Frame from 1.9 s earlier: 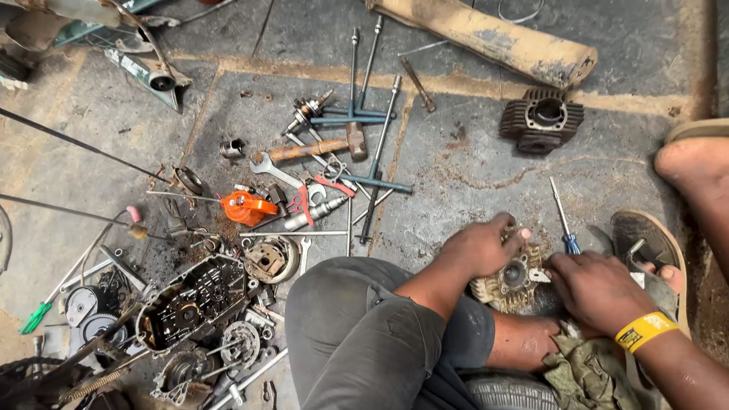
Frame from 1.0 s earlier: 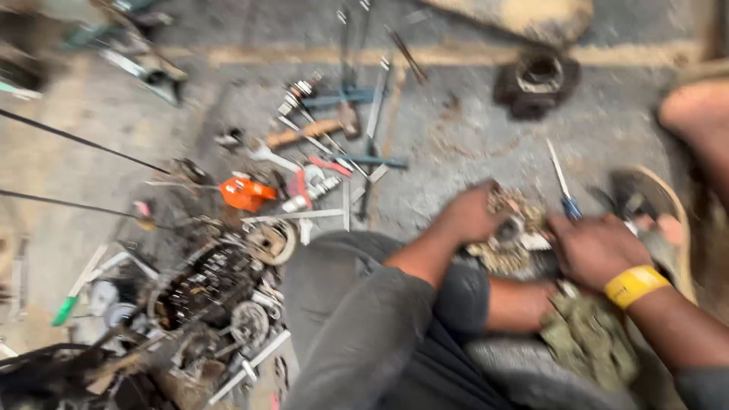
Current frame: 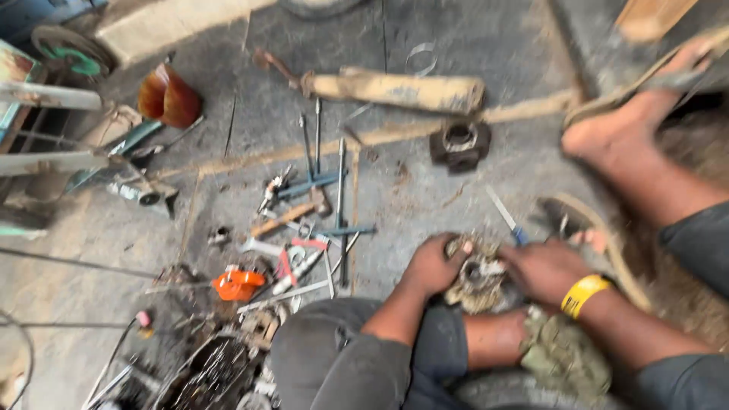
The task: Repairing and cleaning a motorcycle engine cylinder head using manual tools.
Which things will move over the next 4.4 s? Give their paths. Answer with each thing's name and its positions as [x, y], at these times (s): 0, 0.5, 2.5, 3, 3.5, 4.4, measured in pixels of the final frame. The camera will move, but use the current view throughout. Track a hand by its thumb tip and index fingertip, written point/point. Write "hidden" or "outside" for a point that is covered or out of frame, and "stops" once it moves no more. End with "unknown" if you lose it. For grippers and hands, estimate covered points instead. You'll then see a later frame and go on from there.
finned silver cylinder head: [477, 273] [477, 275] [458, 303] stops
flat metal scraper blade: [494, 268] [499, 271] [528, 288] stops
left hand: [469, 248]/[457, 236] [467, 250]/[458, 239] [267, 317]/[253, 292] outside/[241, 400] outside/[300, 395] [603, 326]/[609, 286]

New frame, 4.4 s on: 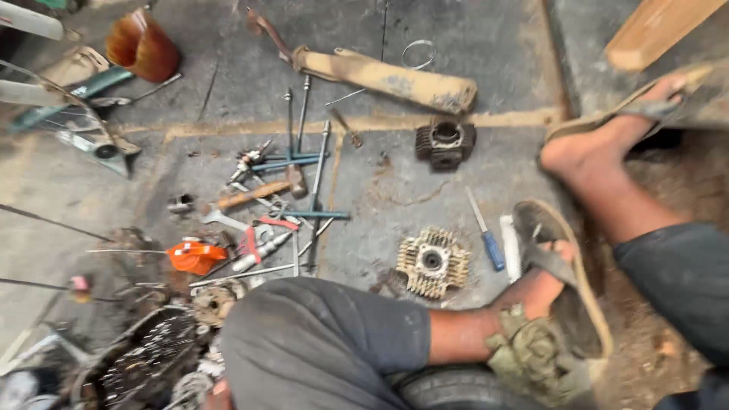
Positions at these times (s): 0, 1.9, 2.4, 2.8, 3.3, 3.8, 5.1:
finned silver cylinder head: [433, 262] [433, 262] [433, 262] [433, 262] [423, 241] [416, 242] [414, 252]
flat metal scraper blade: [510, 247] [510, 247] [510, 247] [510, 247] [510, 247] [476, 213] [417, 211]
left hand: [559, 277]/[569, 238] [273, 281]/[245, 266] [282, 261]/[254, 246] [316, 232]/[301, 215] [438, 279]/[388, 225] [431, 280]/[385, 221] [436, 284]/[403, 215]

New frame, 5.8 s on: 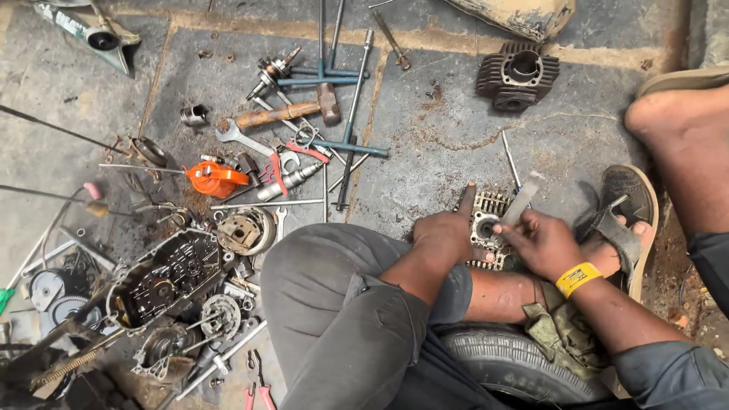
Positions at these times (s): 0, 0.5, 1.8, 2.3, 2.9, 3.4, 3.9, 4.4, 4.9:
finned silver cylinder head: [489, 230] [493, 227] [512, 224] [495, 212] [496, 208] [497, 213] [496, 201] [496, 207] [499, 208]
flat metal scraper blade: [519, 203] [538, 207] [683, 185] [555, 173] [541, 186] [553, 187] [557, 184] [545, 202] [547, 205]
left hand: [493, 262]/[465, 182] [490, 260]/[457, 202] [473, 259]/[507, 189] [497, 250]/[463, 174] [498, 257]/[467, 171] [502, 258]/[462, 174] [509, 248]/[451, 186] [502, 255]/[454, 199] [505, 238]/[470, 219]
right hand: [505, 224]/[525, 232] [508, 227]/[514, 235] [578, 197]/[577, 206] [510, 205]/[523, 217] [514, 209]/[526, 225] [509, 214]/[526, 228] [521, 198]/[530, 223] [517, 201]/[531, 229] [517, 206]/[528, 226]

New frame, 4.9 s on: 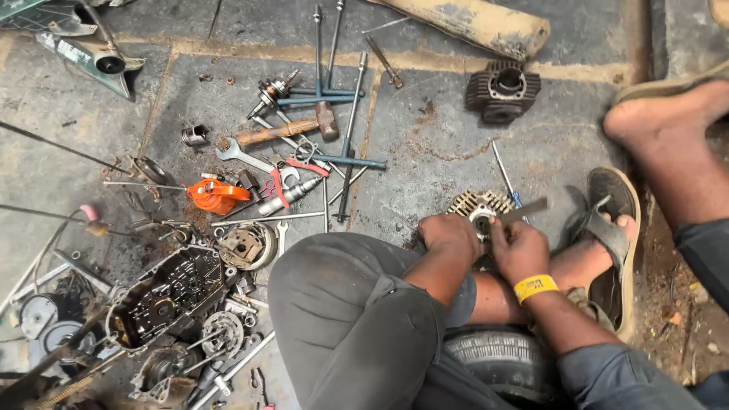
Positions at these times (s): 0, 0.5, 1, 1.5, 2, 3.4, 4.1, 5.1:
flat metal scraper blade: [519, 212] [519, 212] [525, 208] [528, 214] [535, 211] [520, 212] [512, 214] [504, 214]
left hand: [488, 249]/[455, 233] [485, 262]/[451, 240] [486, 258]/[452, 242] [476, 257]/[444, 230] [470, 264]/[479, 200] [480, 260]/[448, 209] [476, 257]/[446, 208] [471, 248]/[444, 204]
right hand: [497, 218]/[509, 237] [495, 222]/[509, 242] [497, 225]/[506, 241] [496, 227]/[506, 244] [509, 221]/[513, 236] [502, 222]/[512, 240] [490, 221]/[502, 242] [474, 225]/[485, 245]

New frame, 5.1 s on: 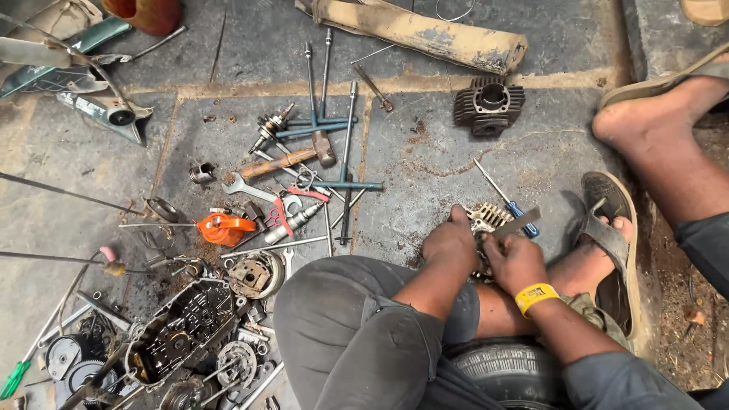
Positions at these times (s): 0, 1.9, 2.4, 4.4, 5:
finned silver cylinder head: [485, 232] hidden [449, 203] [493, 217] [495, 222]
right hand: [484, 237]/[497, 256] outside outside [508, 246]/[507, 236] [508, 244]/[511, 237]

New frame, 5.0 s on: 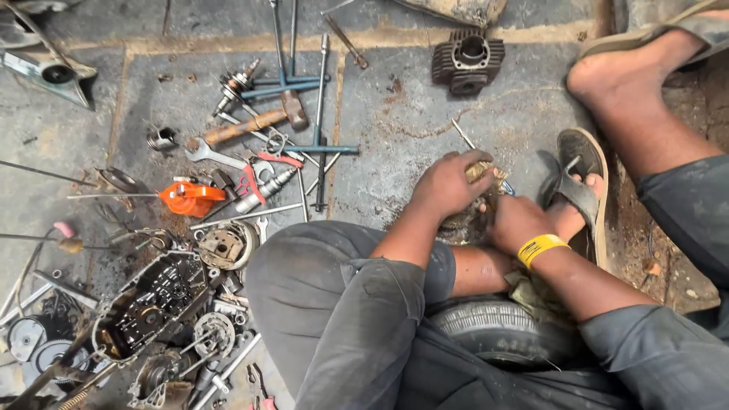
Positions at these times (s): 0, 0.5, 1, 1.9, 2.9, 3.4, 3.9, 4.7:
right hand: [496, 206]/[499, 200] [495, 211]/[494, 201] [491, 209]/[495, 207] [479, 211]/[474, 217] [479, 209]/[483, 217] [458, 224]/[454, 238] [488, 208]/[495, 210] [500, 213]/[498, 203]

